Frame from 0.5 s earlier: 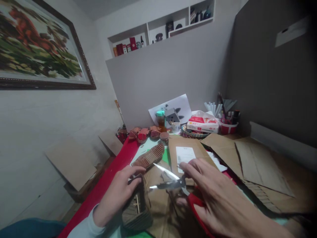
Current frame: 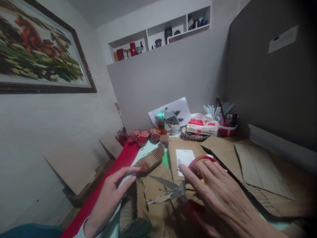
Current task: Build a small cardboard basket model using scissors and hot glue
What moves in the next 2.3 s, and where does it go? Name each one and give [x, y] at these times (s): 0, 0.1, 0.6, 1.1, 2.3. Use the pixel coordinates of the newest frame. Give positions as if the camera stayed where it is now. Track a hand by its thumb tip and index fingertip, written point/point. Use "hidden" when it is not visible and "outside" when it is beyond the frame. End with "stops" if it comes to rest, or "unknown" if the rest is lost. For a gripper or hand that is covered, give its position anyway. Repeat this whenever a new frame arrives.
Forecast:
red-handled scissors: [181, 191] [181, 191] [185, 187] [183, 194] [190, 176]
thin cardboard trimming: [161, 199] [161, 200] [163, 194] [162, 205] [108, 227]
left hand: [136, 174]/[140, 171] [132, 172]/[137, 172] [103, 178]/[119, 184] [165, 219]/[163, 178] [111, 204]/[112, 228]
right hand: [191, 193]/[177, 169] [191, 193]/[177, 168] [194, 196]/[180, 165] [192, 195]/[176, 166] [196, 178]/[187, 156]

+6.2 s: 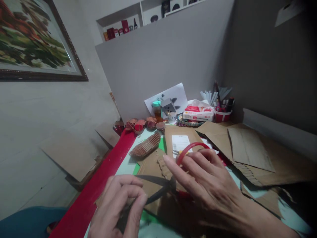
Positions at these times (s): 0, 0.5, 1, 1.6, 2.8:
red-handled scissors: [172, 185] [182, 170] [182, 163] [181, 164] [187, 164]
cardboard basket model: [121, 215] [121, 215] [121, 215] [123, 209] [168, 175]
right hand: [181, 182]/[162, 158] [188, 171]/[176, 142] [184, 165]/[178, 139] [177, 169]/[173, 142] [176, 168]/[178, 155]

